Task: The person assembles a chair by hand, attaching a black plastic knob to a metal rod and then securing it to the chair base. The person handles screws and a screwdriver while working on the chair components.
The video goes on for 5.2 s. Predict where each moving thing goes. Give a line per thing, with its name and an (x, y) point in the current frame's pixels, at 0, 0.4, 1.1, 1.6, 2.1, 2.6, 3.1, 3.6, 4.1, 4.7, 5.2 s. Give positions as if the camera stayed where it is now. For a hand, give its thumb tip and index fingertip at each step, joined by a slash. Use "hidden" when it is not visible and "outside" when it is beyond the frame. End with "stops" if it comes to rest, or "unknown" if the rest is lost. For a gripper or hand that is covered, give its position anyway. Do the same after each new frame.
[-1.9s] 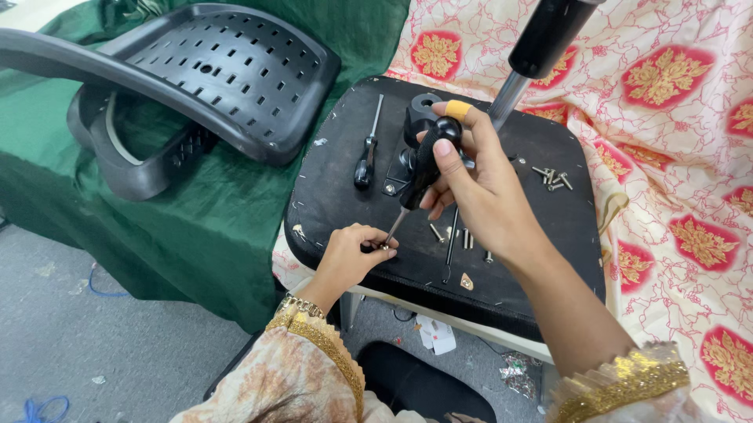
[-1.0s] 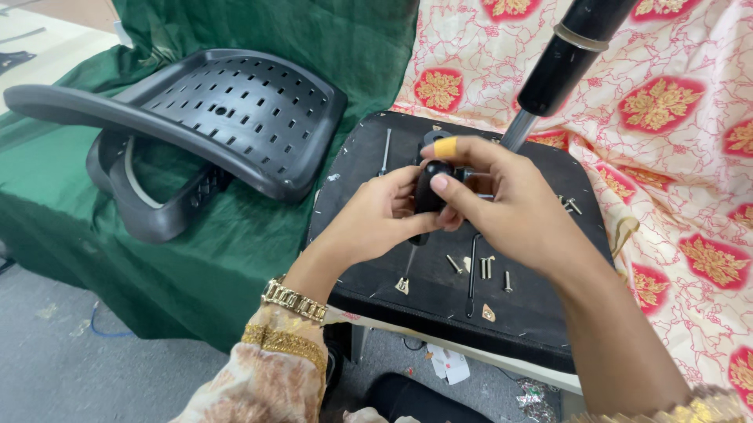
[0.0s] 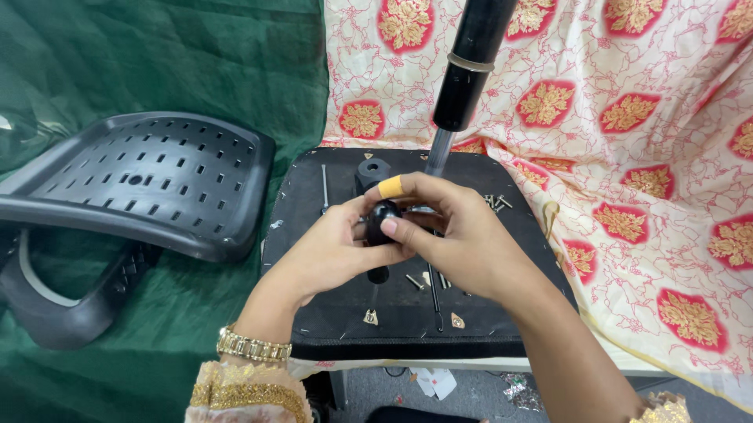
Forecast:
black-handled screwdriver: (379, 244) (374, 259) (384, 253) (379, 255) (383, 256) (383, 256) (383, 257) (383, 261) (384, 265) (380, 264) (387, 265)
left hand: (408, 253)/(406, 202) (390, 253)/(391, 191) (390, 247)/(410, 196) (388, 251)/(400, 197) (387, 246)/(397, 195) (394, 245)/(404, 187) (389, 243)/(397, 190) (391, 248)/(392, 178) (394, 251)/(402, 195) (394, 255)/(406, 199) (396, 251)/(407, 199)
right hand: (383, 225)/(371, 198) (371, 232)/(374, 202) (386, 221)/(379, 198) (381, 215)/(370, 198) (385, 214)/(372, 195) (389, 216)/(378, 194) (385, 218)/(376, 193) (390, 220)/(376, 202) (392, 223)/(379, 207) (392, 228)/(393, 203) (389, 232)/(386, 204)

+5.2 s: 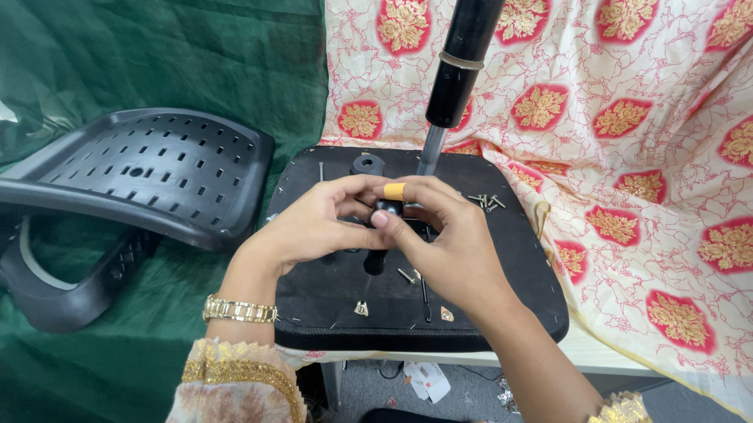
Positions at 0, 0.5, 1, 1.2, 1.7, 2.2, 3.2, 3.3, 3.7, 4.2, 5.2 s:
left hand: (387, 240)/(402, 191) (391, 238)/(402, 195) (392, 242)/(402, 195) (391, 252)/(403, 195) (392, 245)/(404, 194) (391, 240)/(407, 187) (398, 250)/(414, 207) (397, 242)/(408, 214) (397, 252)/(411, 208) (393, 241)/(411, 210) (395, 231)/(409, 183)
right hand: (380, 220)/(380, 193) (389, 210)/(377, 189) (389, 211)/(380, 188) (389, 213)/(391, 193) (391, 211)/(388, 190) (385, 216)/(384, 193) (372, 223)/(382, 197) (383, 218)/(366, 197) (374, 223)/(372, 194) (381, 224)/(384, 191) (391, 204)/(386, 186)

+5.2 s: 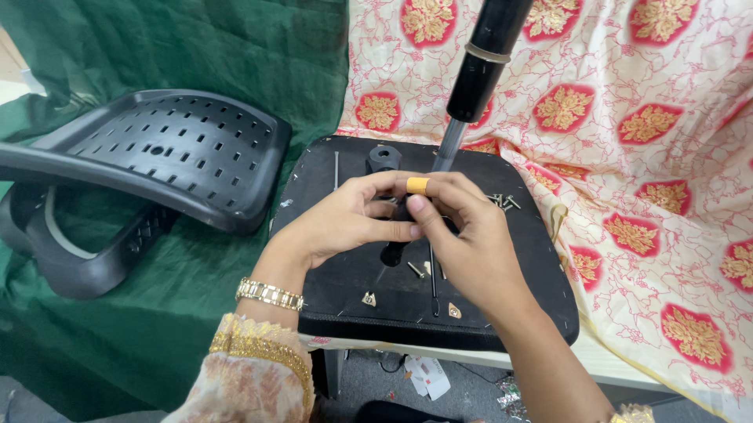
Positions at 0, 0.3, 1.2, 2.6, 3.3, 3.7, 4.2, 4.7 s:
black-handled screwdriver: (394, 248) (386, 245) (373, 243) (391, 244) (388, 245) (383, 246) stops
left hand: (413, 232)/(429, 187) (409, 236)/(420, 197) (385, 229)/(393, 179) (398, 234)/(409, 188) (402, 230)/(407, 180) (399, 228)/(408, 180) (400, 242)/(413, 194) (398, 239)/(411, 193)
right hand: (411, 205)/(408, 187) (382, 205)/(398, 184) (370, 195)/(376, 174) (397, 201)/(405, 167) (406, 194)/(396, 174) (393, 205)/(386, 184) (392, 207)/(388, 189) (393, 212)/(392, 189)

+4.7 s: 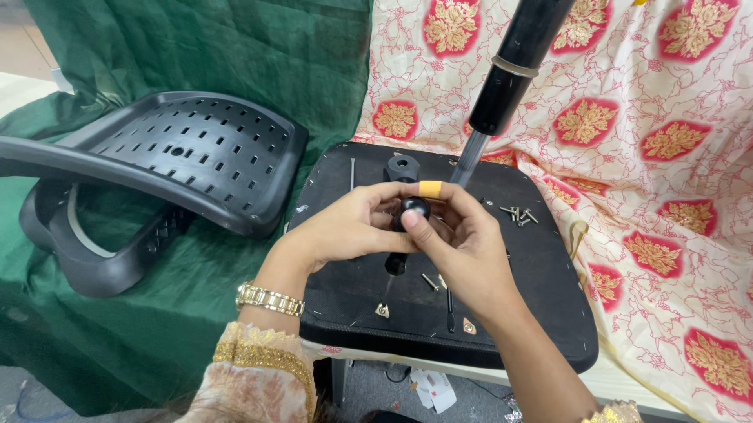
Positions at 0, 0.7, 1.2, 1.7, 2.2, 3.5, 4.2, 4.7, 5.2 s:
left hand: (416, 245)/(429, 198) (407, 235)/(417, 194) (410, 235)/(421, 196) (411, 248)/(429, 203) (412, 245)/(432, 198) (417, 236)/(424, 195) (405, 235)/(418, 185) (404, 237)/(422, 177) (408, 236)/(426, 181)
right hand: (411, 218)/(411, 194) (408, 206)/(396, 188) (403, 204)/(413, 188) (397, 214)/(404, 196) (407, 206)/(405, 190) (419, 206)/(411, 187) (416, 216)/(407, 194) (407, 211)/(396, 191) (401, 213)/(403, 192)

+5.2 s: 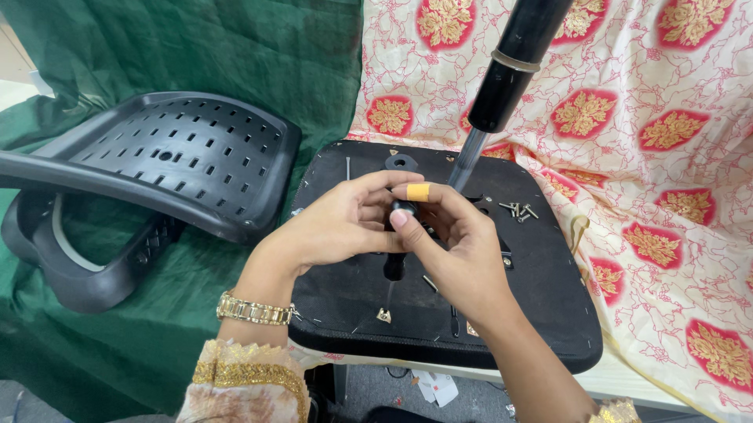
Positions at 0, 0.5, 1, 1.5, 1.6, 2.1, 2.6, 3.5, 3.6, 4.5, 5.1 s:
black-handled screwdriver: (395, 257) (390, 259) (395, 268) (398, 267) (399, 265) (404, 265) (408, 266) (403, 252) (401, 251) (405, 256) (407, 259)
left hand: (406, 242)/(422, 183) (403, 248)/(424, 186) (402, 256)/(419, 202) (396, 262)/(413, 202) (394, 252)/(406, 199) (398, 257)/(399, 195) (412, 259)/(429, 204) (412, 245)/(435, 199) (406, 250)/(431, 198) (423, 250)/(442, 208) (415, 259)/(433, 209)
right hand: (398, 220)/(399, 196) (390, 220)/(392, 198) (390, 232)/(399, 205) (380, 232)/(397, 210) (381, 228)/(387, 202) (386, 231)/(395, 206) (409, 229)/(409, 204) (411, 222)/(393, 202) (398, 222)/(392, 201) (421, 228)/(404, 199) (423, 235)/(417, 201)

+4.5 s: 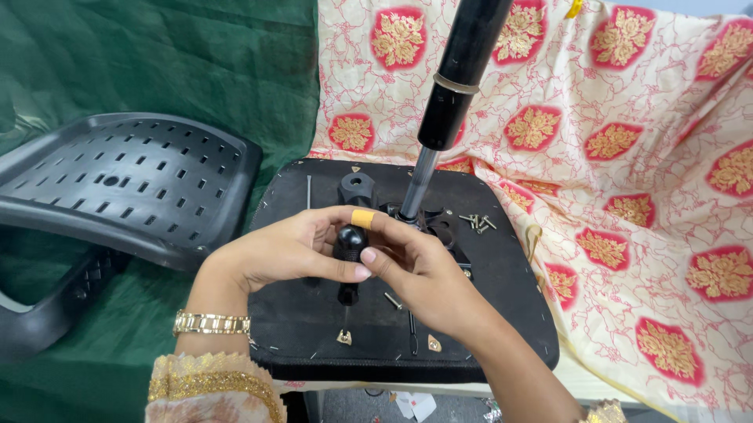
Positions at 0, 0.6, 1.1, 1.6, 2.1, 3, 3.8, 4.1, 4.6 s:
black-handled screwdriver: (348, 282) (350, 286) (359, 279) (356, 278) (353, 288) (359, 265) (361, 282) (359, 280) (349, 266)
left hand: (365, 276)/(388, 230) (358, 285)/(379, 232) (361, 265)/(382, 216) (366, 266)/(381, 209) (368, 281)/(385, 212) (355, 250)/(369, 193) (360, 282)/(387, 221) (357, 272)/(376, 223) (351, 258)/(362, 201)
right hand: (362, 253)/(347, 223) (362, 261)/(358, 225) (356, 246)/(348, 217) (355, 232)/(346, 217) (356, 249)/(366, 229) (352, 229)/(344, 210) (353, 256)/(376, 231) (375, 249)/(370, 217) (357, 221)/(351, 201)

